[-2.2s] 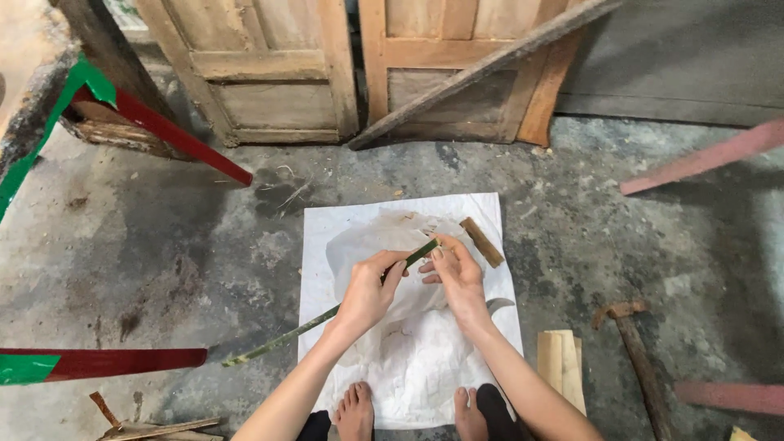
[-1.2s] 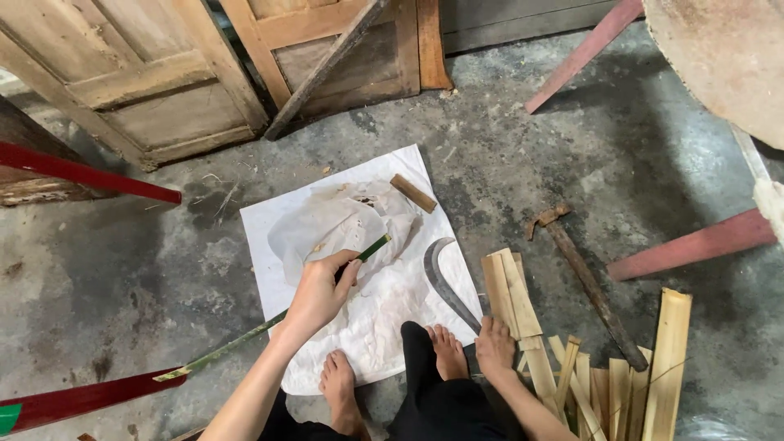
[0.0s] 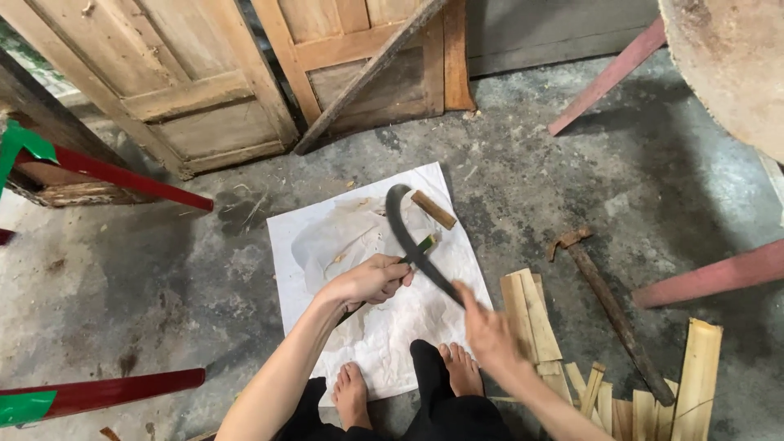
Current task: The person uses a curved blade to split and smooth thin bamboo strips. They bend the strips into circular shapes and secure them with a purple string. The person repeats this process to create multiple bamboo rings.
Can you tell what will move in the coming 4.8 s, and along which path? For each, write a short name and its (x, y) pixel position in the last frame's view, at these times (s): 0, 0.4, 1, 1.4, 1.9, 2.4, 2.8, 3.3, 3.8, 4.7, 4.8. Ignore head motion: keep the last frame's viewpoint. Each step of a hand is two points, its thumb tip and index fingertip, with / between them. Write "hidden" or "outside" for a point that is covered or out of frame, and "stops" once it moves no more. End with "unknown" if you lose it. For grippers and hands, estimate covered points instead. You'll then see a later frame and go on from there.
thin bamboo strip: (345, 316) (348, 309) (332, 315) (329, 318) (326, 322) (279, 305) (300, 324) (296, 324) (302, 327) (306, 336) (308, 338)
curved blade with wooden handle: (437, 278) (465, 273) (455, 286) (439, 294) (471, 273) (477, 273) (450, 288) (451, 282) (438, 290) (446, 285) (459, 279)
left hand: (406, 267)/(403, 284) (413, 258)/(411, 273) (417, 263)/(419, 283) (411, 271)/(413, 288) (415, 274)/(411, 295) (405, 256)/(401, 255) (410, 270)/(411, 269) (410, 270)/(411, 278) (409, 266)/(412, 272) (413, 273)/(414, 278) (417, 273)/(418, 280)
right hand: (473, 307)/(461, 274) (492, 322)/(485, 288) (470, 320)/(469, 289) (458, 332)/(450, 306) (485, 310)/(485, 285) (489, 313)/(489, 287) (467, 324)/(461, 296) (473, 316)/(470, 294) (447, 337)/(454, 302) (466, 323)/(460, 297) (477, 318)/(475, 292)

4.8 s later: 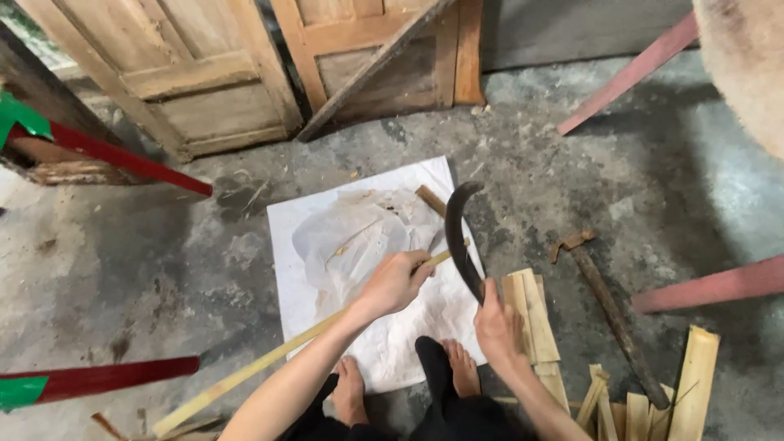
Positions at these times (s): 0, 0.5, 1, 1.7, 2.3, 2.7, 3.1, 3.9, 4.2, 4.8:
thin bamboo strip: (316, 330) (315, 334) (315, 332) (321, 321) (325, 300) (325, 299) (329, 300) (328, 302) (315, 321) (304, 343)
curved blade with wooden handle: (469, 273) (471, 274) (500, 263) (454, 291) (449, 290) (452, 290) (456, 290) (505, 263) (495, 271) (462, 278)
left hand: (428, 266)/(429, 274) (434, 269)/(434, 274) (425, 270)/(425, 277) (419, 262)/(421, 260) (424, 258)/(419, 251) (424, 256)/(414, 254) (427, 259)/(420, 254) (418, 253)/(412, 253) (406, 252)/(402, 258) (416, 266)/(419, 283)
right hand: (485, 312)/(484, 287) (483, 295)/(473, 312) (507, 299)/(514, 278) (478, 323)/(473, 297) (471, 322)/(465, 302) (474, 329)/(469, 303) (473, 324)/(475, 298) (510, 292)/(503, 281) (499, 289)/(495, 280) (475, 312)/(476, 287)

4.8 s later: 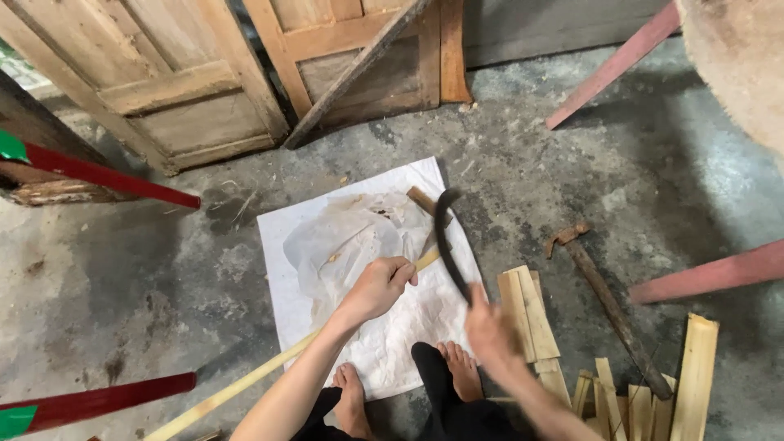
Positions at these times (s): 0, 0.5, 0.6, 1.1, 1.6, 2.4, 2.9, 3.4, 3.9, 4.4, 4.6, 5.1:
thin bamboo strip: (299, 348) (305, 333) (304, 332) (301, 339) (304, 344) (303, 346) (300, 355) (303, 354) (296, 366) (303, 343) (305, 349) (308, 356)
curved blade with wooden handle: (457, 277) (466, 273) (455, 284) (469, 275) (451, 278) (463, 264) (435, 290) (456, 268) (478, 260) (470, 266) (434, 293) (443, 293)
left hand: (409, 267)/(412, 284) (412, 270)/(411, 288) (412, 272)/(411, 287) (411, 273)/(410, 283) (406, 278)/(411, 281) (405, 275)/(409, 290) (403, 273)/(406, 291) (402, 274)/(408, 293) (403, 275)/(407, 297) (396, 276)/(396, 285) (402, 271)/(400, 284) (404, 270)/(404, 286)
right hand: (470, 311)/(470, 286) (478, 309)/(474, 286) (471, 314)/(468, 291) (478, 307)/(476, 285) (463, 309)/(461, 290) (474, 300)/(472, 278) (458, 318)/(453, 297) (465, 303)/(462, 287) (478, 292)/(477, 275) (479, 297)/(471, 281) (452, 320)/(447, 304) (454, 324)/(447, 309)

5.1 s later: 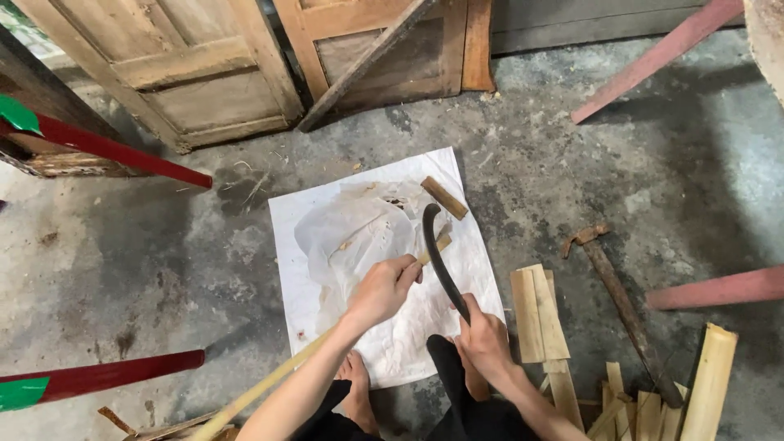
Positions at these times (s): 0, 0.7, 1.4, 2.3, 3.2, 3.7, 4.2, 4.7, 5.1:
thin bamboo strip: (312, 348) (305, 346) (345, 337) (302, 359) (336, 336) (337, 334) (307, 351) (304, 361) (333, 332)
curved blade with wooden handle: (451, 289) (457, 280) (473, 266) (439, 294) (462, 280) (457, 279) (458, 279) (434, 290) (443, 291)
left hand: (412, 264)/(412, 281) (408, 268)/(409, 289) (398, 266)/(383, 284) (413, 268)/(421, 269) (412, 275)/(417, 294) (415, 275)/(418, 295) (409, 274)/(414, 291) (413, 275)/(416, 289) (414, 266)/(421, 288)
right hand: (461, 321)/(454, 305) (469, 309)/(461, 299) (483, 292)/(484, 279) (456, 333)/(454, 303) (471, 311)/(467, 290) (470, 315)/(467, 293) (472, 311)/(468, 292) (457, 320)/(453, 298) (457, 325)/(458, 298)

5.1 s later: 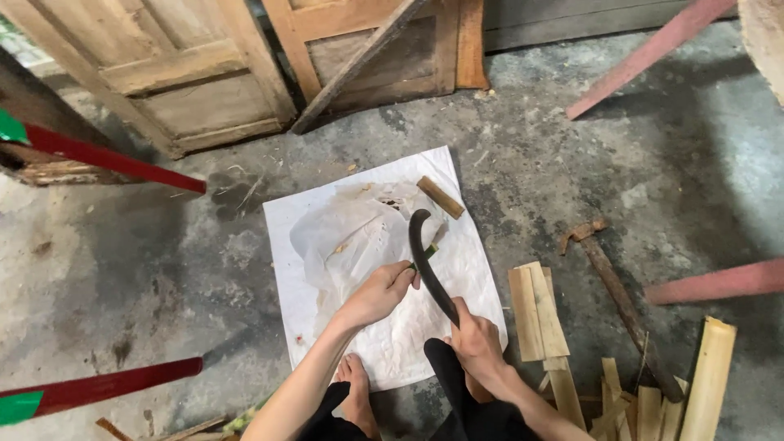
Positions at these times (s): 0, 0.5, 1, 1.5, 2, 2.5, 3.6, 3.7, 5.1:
thin bamboo strip: (328, 338) (293, 316) (275, 321) (279, 322) (361, 222) (374, 226) (372, 290) (371, 286) (372, 298)
curved blade with wooden handle: (439, 293) (472, 265) (470, 283) stops
left hand: (408, 270)/(416, 291) (401, 264)/(408, 263) (397, 263)/(394, 257) (394, 260)/(391, 256) (364, 268)/(362, 256) (260, 242)/(264, 231) (312, 221)/(322, 219) (311, 213)/(328, 218) (318, 227)/(328, 218)
right hand: (454, 327)/(454, 299) (479, 287)/(482, 277) (442, 264)/(442, 247) (431, 241)/(409, 241) (507, 209)/(495, 206) (500, 195)/(501, 188) (347, 209)/(323, 200) (349, 209)/(326, 197) (355, 220)/(338, 213)

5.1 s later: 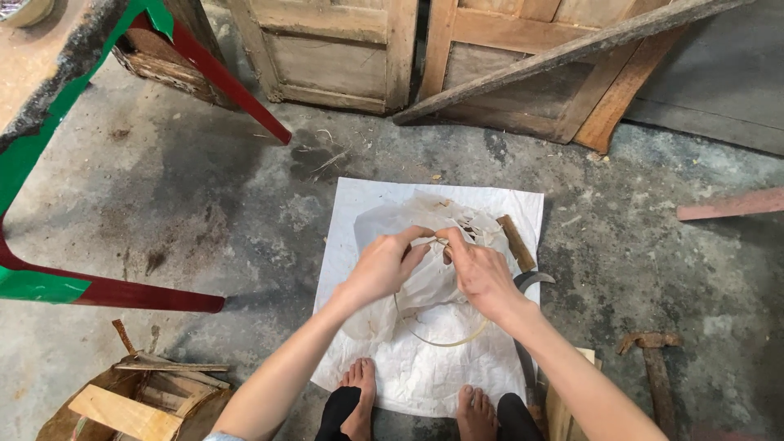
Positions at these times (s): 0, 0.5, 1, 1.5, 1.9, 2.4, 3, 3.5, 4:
thin bamboo strip: (445, 344) (445, 354) (445, 359) (447, 360) (459, 362) (464, 364) (456, 336) (455, 321) (468, 306)
left hand: (420, 248)/(430, 240) (404, 264)/(419, 256) (418, 265)/(427, 266) (419, 270)/(427, 267) (434, 265)/(439, 230) (438, 267)/(447, 250) (424, 247)/(439, 240) (433, 234)/(448, 227) (427, 217)/(439, 219)
right hand: (455, 254)/(441, 239) (461, 261)/(447, 245) (441, 267)/(431, 257) (441, 270)/(431, 264) (453, 263)/(444, 247) (454, 265)/(436, 216) (460, 260)/(452, 237) (460, 230)/(465, 234) (472, 215)/(484, 231)

